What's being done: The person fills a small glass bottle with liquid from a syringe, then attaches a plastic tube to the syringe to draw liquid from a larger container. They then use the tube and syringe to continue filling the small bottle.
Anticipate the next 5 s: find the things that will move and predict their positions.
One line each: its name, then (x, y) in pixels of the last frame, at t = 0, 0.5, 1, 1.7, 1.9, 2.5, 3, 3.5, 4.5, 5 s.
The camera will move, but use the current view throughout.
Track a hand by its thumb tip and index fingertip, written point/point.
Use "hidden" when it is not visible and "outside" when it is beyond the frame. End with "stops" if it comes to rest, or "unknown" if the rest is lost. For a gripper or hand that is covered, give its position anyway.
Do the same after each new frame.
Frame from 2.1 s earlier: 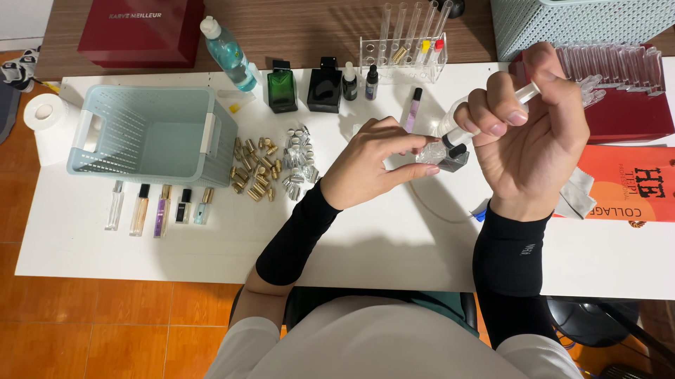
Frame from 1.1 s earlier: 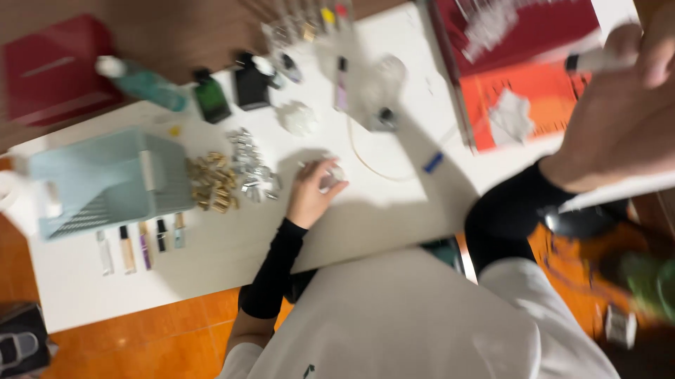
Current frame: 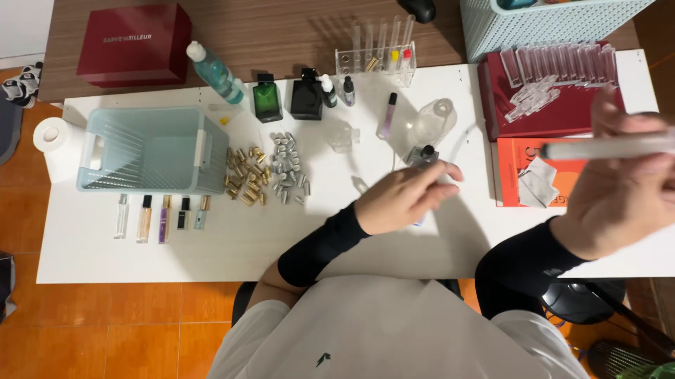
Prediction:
clear plastic syringe: (606, 148) (465, 172) (409, 151) (391, 155) (389, 154) (390, 155) (379, 157) (380, 165) (515, 157) (535, 161)
clear plastic tube with blue clamp: (419, 220) (352, 187) (321, 199) (317, 195) (321, 191) (325, 173) (329, 174) (340, 161) (372, 145) (365, 149)
left hand: (449, 195)/(457, 180) (348, 169)/(352, 161) (320, 147)/(323, 139) (329, 142)/(327, 133) (329, 142)/(329, 134) (319, 138)/(320, 133) (326, 142)/(328, 139) (321, 148)/(331, 146) (349, 152)/(361, 164) (352, 160)/(370, 136)
right hand: (672, 159)/(642, 132) (477, 186)/(500, 156) (413, 159)/(431, 148) (373, 164)/(382, 139) (373, 161)/(379, 136) (376, 159)/(382, 136) (365, 163)/(367, 140) (365, 168)/(370, 152) (497, 162)/(517, 143) (523, 171)/(538, 150)

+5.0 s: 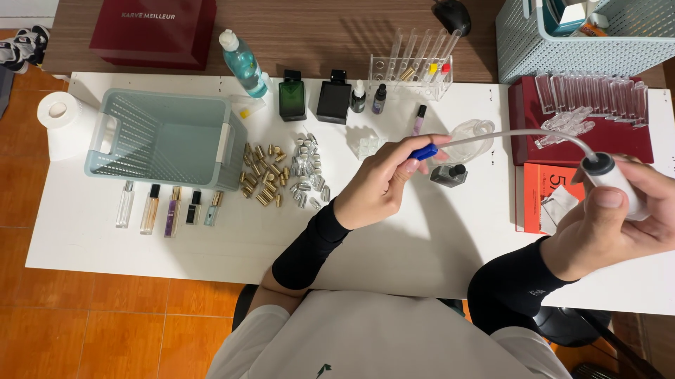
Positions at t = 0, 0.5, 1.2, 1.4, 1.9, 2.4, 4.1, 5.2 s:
clear plastic syringe: (615, 186) (602, 193) (415, 161) (410, 147) (384, 151) (372, 151) hidden (579, 147)
clear plastic tube with blue clamp: (424, 153) (407, 152) (357, 153) (338, 143) (335, 135) (416, 167) (461, 258) (437, 272)
left hand: (415, 163)/(442, 141) (424, 162)/(429, 122) (389, 152)/(426, 148) (378, 134)/(417, 132) (341, 114)/(381, 127) (314, 102)/(352, 114) (465, 178)/(489, 168) (475, 181)/(482, 171)
right hand: (605, 195)/(614, 175) (593, 197)/(605, 179) (425, 185)/(458, 153) (424, 177)/(443, 172) (402, 188)/(418, 184) (409, 204)/(427, 200) unknown

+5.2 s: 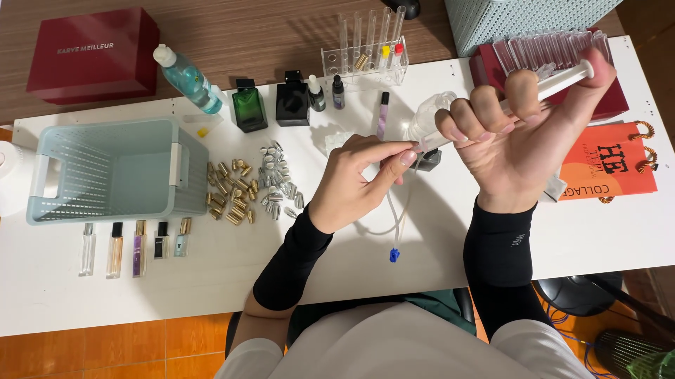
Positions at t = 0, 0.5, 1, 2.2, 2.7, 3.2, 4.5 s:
clear plastic syringe: (498, 109) (488, 114) (500, 125) (373, 183) (371, 181) (381, 185) (395, 158)
clear plastic tube with blue clamp: (394, 254) (387, 255) (379, 254) (342, 193) (341, 182) (340, 181) (344, 142)
left hand: (410, 159)/(416, 148) (411, 159)/(416, 150) (411, 163)/(419, 165) (157, 115)/(186, 97) (144, 117)/(162, 100) (136, 122)/(151, 99) (329, 129)/(334, 108)
right hand: (606, 69)/(530, 126) (581, 68)/(525, 124) (594, 82)/(531, 130) (353, 219)/(352, 174) (350, 201)/(345, 166) (351, 206)/(342, 175) (358, 167)/(350, 138)

